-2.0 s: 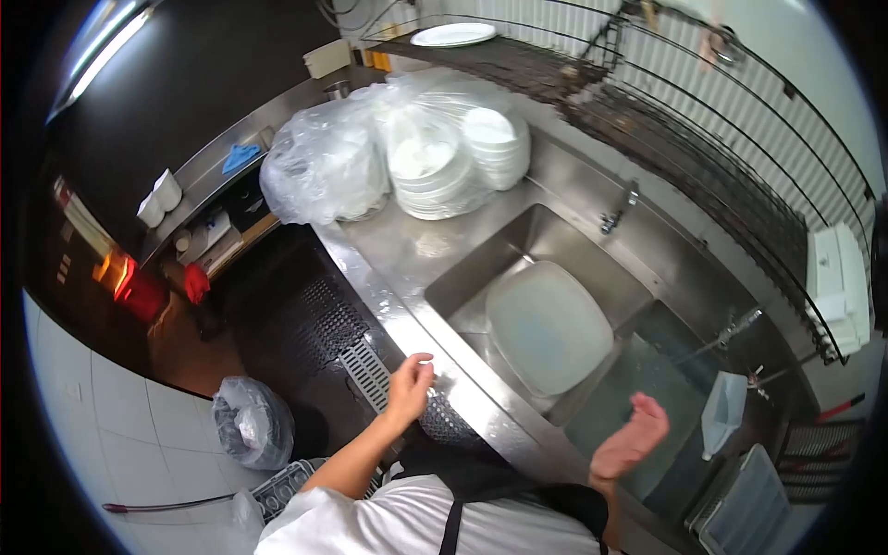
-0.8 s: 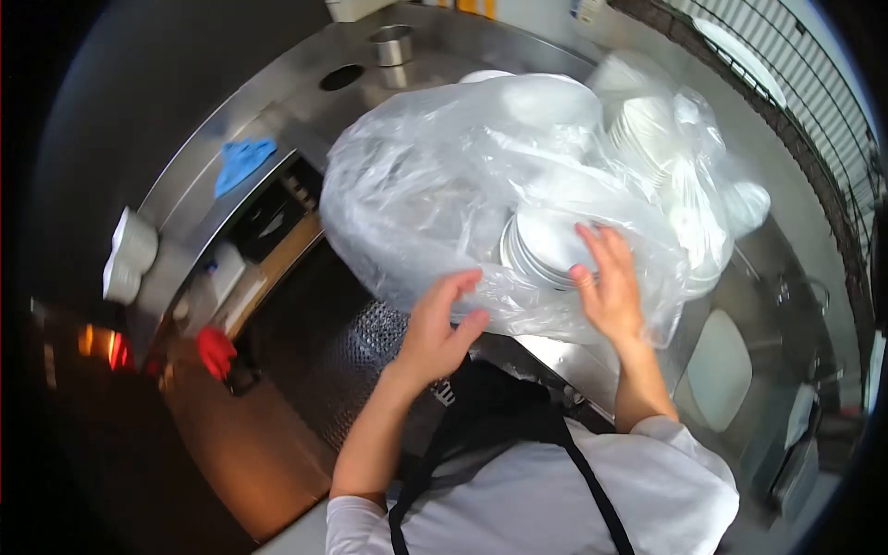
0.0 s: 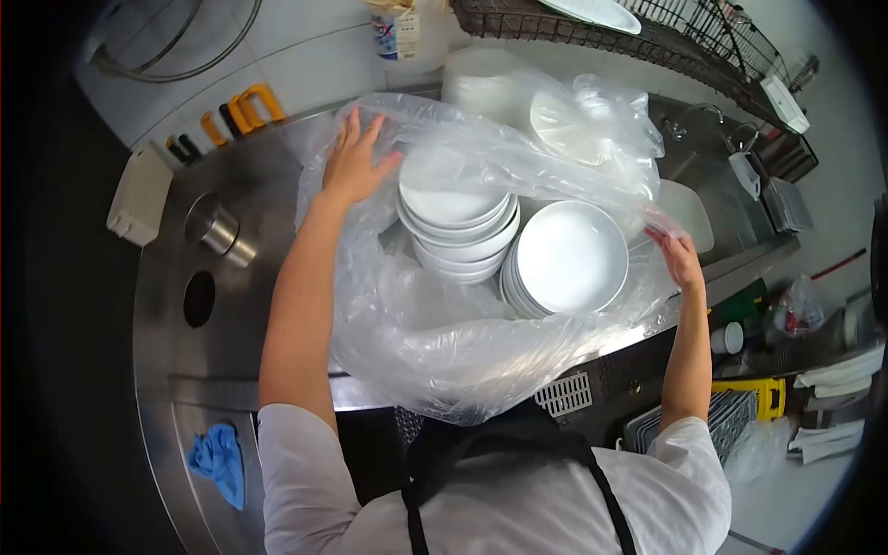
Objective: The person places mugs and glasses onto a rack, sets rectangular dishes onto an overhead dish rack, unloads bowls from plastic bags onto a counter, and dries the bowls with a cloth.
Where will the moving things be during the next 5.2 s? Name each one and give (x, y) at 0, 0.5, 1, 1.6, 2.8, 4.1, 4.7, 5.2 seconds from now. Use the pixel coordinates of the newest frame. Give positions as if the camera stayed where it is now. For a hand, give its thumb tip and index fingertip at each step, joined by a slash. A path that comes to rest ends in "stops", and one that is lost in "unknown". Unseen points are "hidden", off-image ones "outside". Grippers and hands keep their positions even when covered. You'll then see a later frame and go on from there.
large clear plastic bag: (465, 271) (487, 287) (473, 274) stops
stack of white bowls: (565, 264) (565, 264) (565, 264) (565, 264) (567, 273) (270, 325) (262, 307) (255, 312)
round white bowl: (572, 257) (572, 257) (572, 257) (572, 257) (571, 265) (261, 322) (253, 302) (240, 308)
left hand: (397, 159)/(381, 115) (423, 162)/(423, 152) (347, 182)/(341, 167) (467, 313)/(464, 291) (507, 279)/(515, 264) (219, 349)/(230, 325) (220, 326)/(237, 311) (227, 455)/(206, 454)
right hand: (667, 237)/(649, 215) (604, 293)/(606, 283) (579, 357)/(590, 342) (635, 322)/(627, 322) (616, 268)/(587, 265) (326, 307)/(313, 303) (312, 286)/(304, 288) (318, 364)/(325, 325)

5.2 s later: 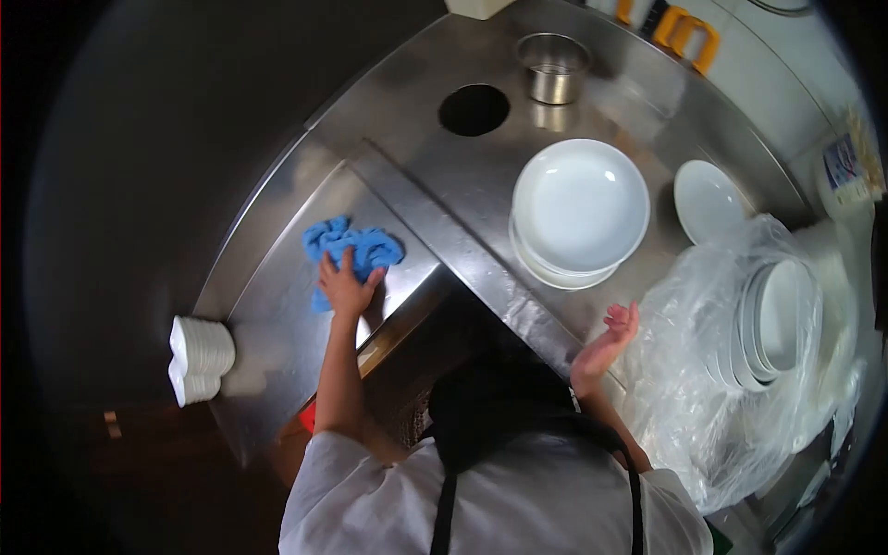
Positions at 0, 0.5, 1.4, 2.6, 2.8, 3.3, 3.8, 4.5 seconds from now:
blue cloth: (351, 253) (521, 327) (602, 400) (638, 433) (617, 413) (464, 304) (377, 167) (352, 156)
wide shallow white bowl: (712, 203) (712, 203) (712, 203) (623, 43) (476, 28) (345, 154) (304, 180) (332, 220)
left hand: (367, 269)/(343, 250) (499, 351)/(516, 321) (655, 314)/(657, 294) (566, 30)/(554, 31) (418, 41)/(414, 45) (322, 180)/(340, 162) (278, 205)/(305, 187) (294, 206)/(315, 193)
right hand: (612, 344)/(631, 304) (500, 336)/(536, 298) (616, 416)/(637, 391) (662, 446)/(668, 406) (661, 409)/(651, 377) (496, 277)/(466, 242) (359, 199)/(335, 151) (316, 149)/(316, 126)

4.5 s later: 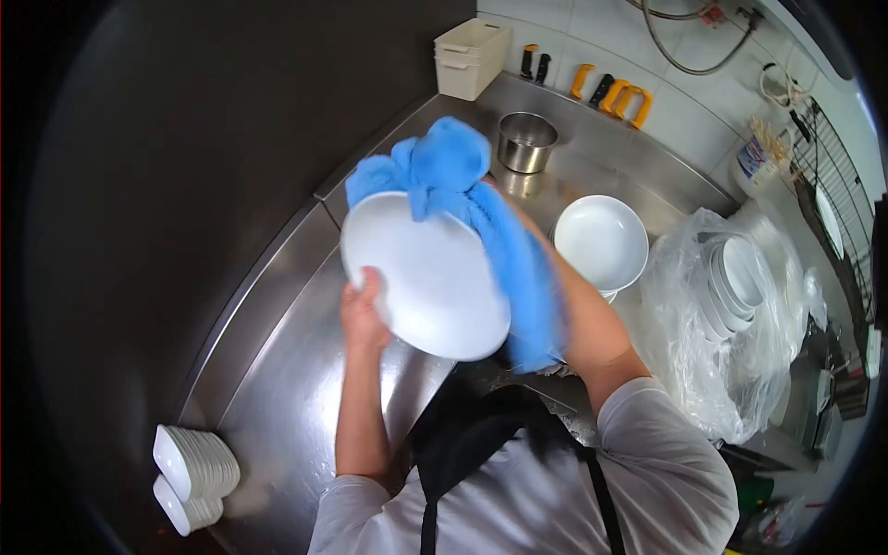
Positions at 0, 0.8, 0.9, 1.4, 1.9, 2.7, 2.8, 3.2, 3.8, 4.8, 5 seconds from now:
blue cloth: (465, 208) (516, 327) (523, 332) (589, 364) (677, 382) (685, 361) (685, 359) (596, 262) (461, 294) (495, 324) (516, 381)
wide shallow white bowl: (426, 276) (268, 420) stops
round white bowl: (601, 243) (601, 243) (601, 243) (601, 243) (603, 240) (545, 154) (524, 147) (499, 240) (451, 275) (395, 326) (335, 305)
left hand: (364, 268)/(375, 257) (291, 441)/(282, 443) (289, 439)/(284, 440) (518, 256)/(508, 248) (580, 200)/(577, 195) (489, 136)/(502, 113) (465, 135)/(471, 113) (448, 238)/(448, 223) (398, 281)/(389, 262) (387, 320)/(392, 311) (341, 341)/(332, 333)
right hand: (446, 196)/(435, 176) (519, 331)/(514, 315) (528, 336)/(524, 320) (606, 359)/(607, 346) (674, 374)/(680, 362) (699, 342)/(700, 340) (698, 340)/(701, 336) (588, 271)/(603, 218) (472, 319)/(460, 303) (449, 336)/(440, 317) (493, 366)/(490, 348)

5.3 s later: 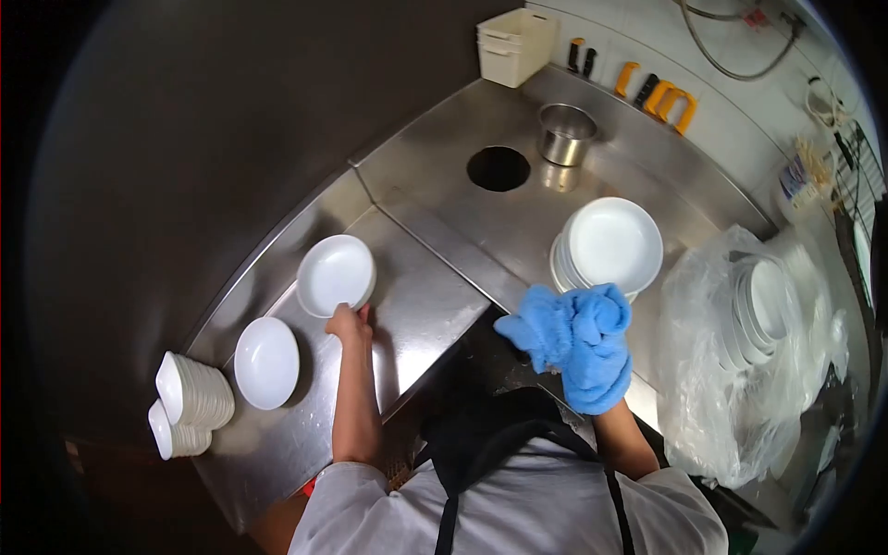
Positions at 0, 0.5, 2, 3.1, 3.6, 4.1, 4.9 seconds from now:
blue cloth: (576, 340) (720, 286) (648, 320) (553, 294) (493, 264) (399, 310) (384, 308)
round white bowl: (615, 246) (615, 246) (608, 205) (481, 213) (421, 298) (408, 314) (401, 317)
left hand: (343, 299)/(342, 300) (533, 281)/(526, 261) (608, 189)/(598, 205) (530, 288)/(505, 286) (432, 354)/(420, 353) (395, 366)/(392, 361) (420, 356)/(352, 337)
right hand: (569, 309)/(579, 308) (722, 276)/(724, 283) (641, 293)/(646, 297) (489, 250)/(488, 234) (469, 271)/(472, 261) (406, 320)/(380, 296) (389, 326)/(382, 288)

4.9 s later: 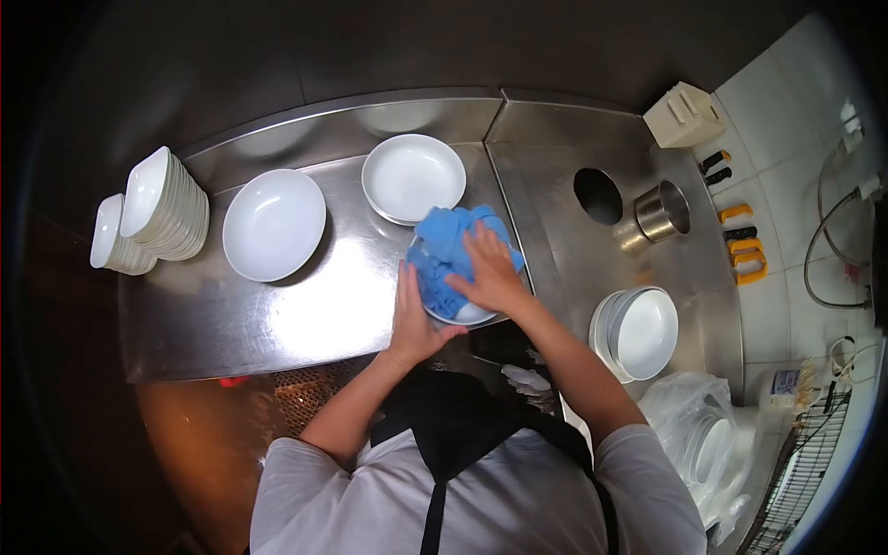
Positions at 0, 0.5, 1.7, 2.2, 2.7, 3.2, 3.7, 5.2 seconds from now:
blue cloth: (455, 255) (452, 275) (688, 413) (701, 443) (689, 446) (691, 302) (522, 348) (448, 258)
round white bowl: (461, 273) (469, 265) (415, 169) stops
round white bowl: (647, 333) (647, 333) (647, 333) (647, 335) (689, 298) (657, 329) (559, 276) (479, 269)
left hand: (463, 326)/(411, 267) (469, 322)/(414, 275) (472, 233)/(473, 205) (619, 372)/(620, 365) (690, 320)/(681, 306) (672, 350)/(667, 335) (549, 335)/(534, 319) (472, 325)/(411, 268)
right hand: (449, 276)/(466, 235) (460, 267)/(444, 265) (713, 428)/(714, 394) (719, 459)/(725, 430) (699, 460)/(706, 434) (693, 305)/(718, 285) (573, 302)/(553, 290) (437, 287)/(451, 251)

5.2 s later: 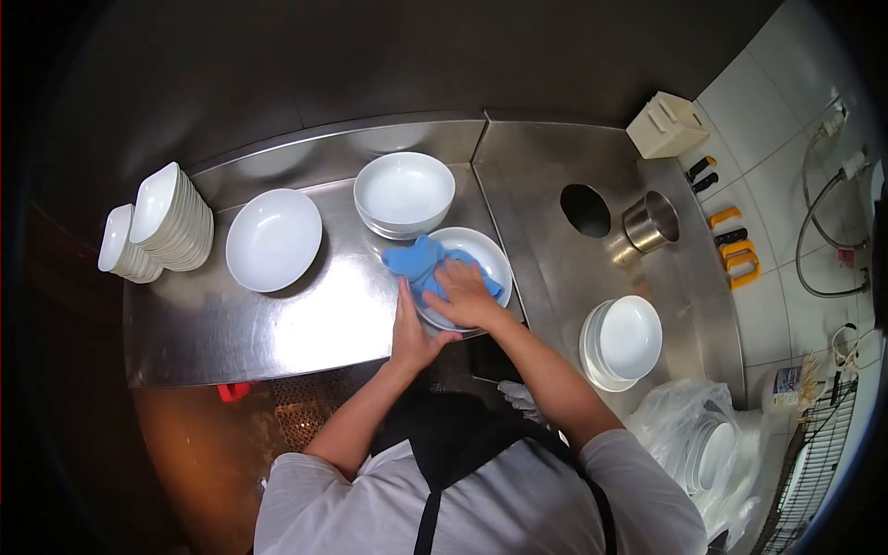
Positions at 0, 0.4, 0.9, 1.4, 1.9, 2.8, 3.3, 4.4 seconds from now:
blue cloth: (436, 271) (482, 272) (570, 327) (508, 336) (557, 349) (713, 369) (697, 424) (630, 314)
round white bowl: (462, 277) (454, 280) (476, 290) (533, 232) (404, 175) stops
round white bowl: (630, 337) (630, 337) (630, 337) (630, 337) (630, 337) (625, 334) (626, 344) (564, 278)
left hand: (459, 334)/(399, 278) (444, 331)/(426, 286) (475, 344)/(472, 332) (538, 314)/(522, 311) (429, 226)/(418, 219) (602, 372)/(603, 362) (622, 377)/(623, 362) (584, 354)/(568, 347)
right hand: (425, 298)/(438, 265) (510, 252)/(480, 251) (563, 332)/(571, 312) (551, 292)/(524, 277) (590, 337)/(561, 311) (728, 373)/(727, 358) (714, 433)/(712, 417) (631, 298)/(618, 277)

